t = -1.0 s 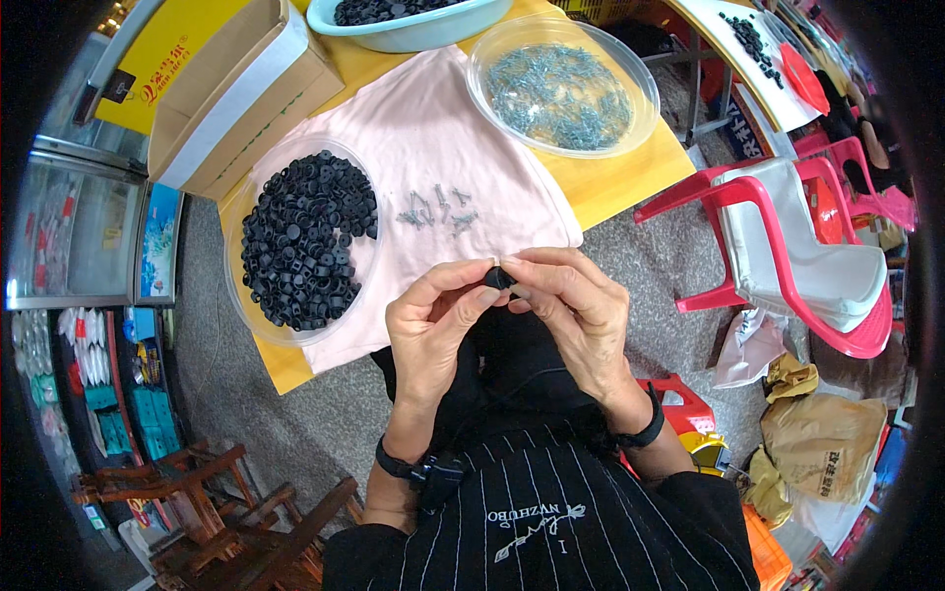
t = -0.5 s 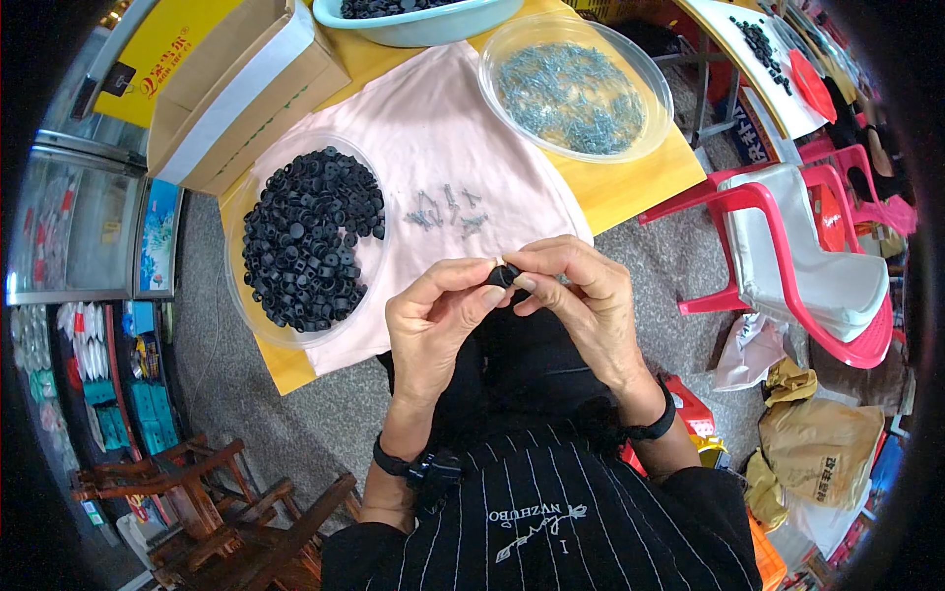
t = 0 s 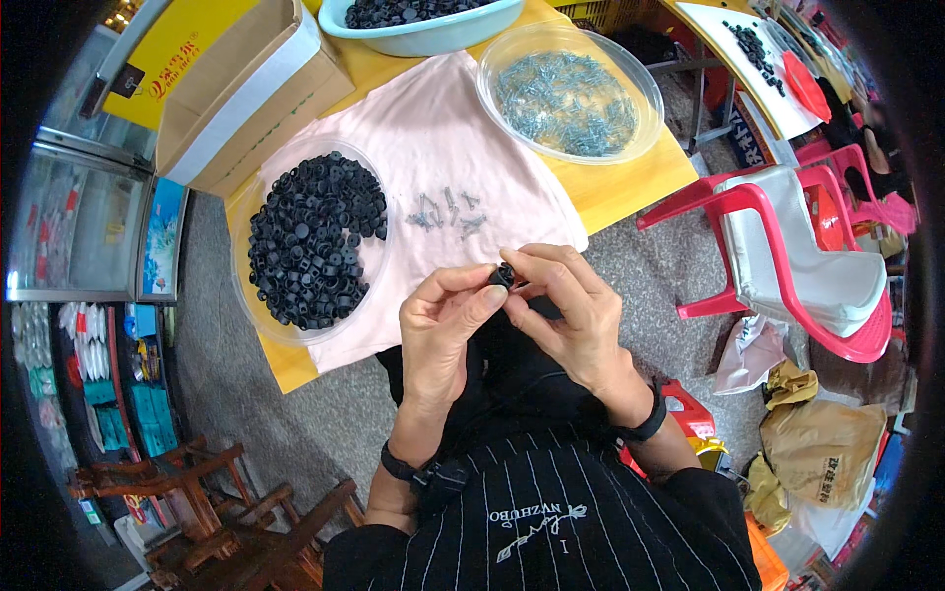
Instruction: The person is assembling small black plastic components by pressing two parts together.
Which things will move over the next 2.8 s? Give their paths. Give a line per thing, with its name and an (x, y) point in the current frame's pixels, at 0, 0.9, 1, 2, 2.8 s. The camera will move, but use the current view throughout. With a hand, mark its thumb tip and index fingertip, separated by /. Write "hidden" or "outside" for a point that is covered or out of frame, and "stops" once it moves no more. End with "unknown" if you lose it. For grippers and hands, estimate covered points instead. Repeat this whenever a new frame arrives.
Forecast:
small black plastic cap: (502, 276) (507, 267) (509, 254) (479, 94) hidden
left hand: (496, 297)/(485, 270) (495, 291)/(492, 269) (478, 277)/(481, 257) (483, 281)/(484, 266) (491, 295)/(490, 278)
right hand: (513, 298)/(510, 253) (504, 287)/(510, 248) (504, 274)/(507, 233) (488, 107)/(481, 66) (408, 210)/(405, 200)

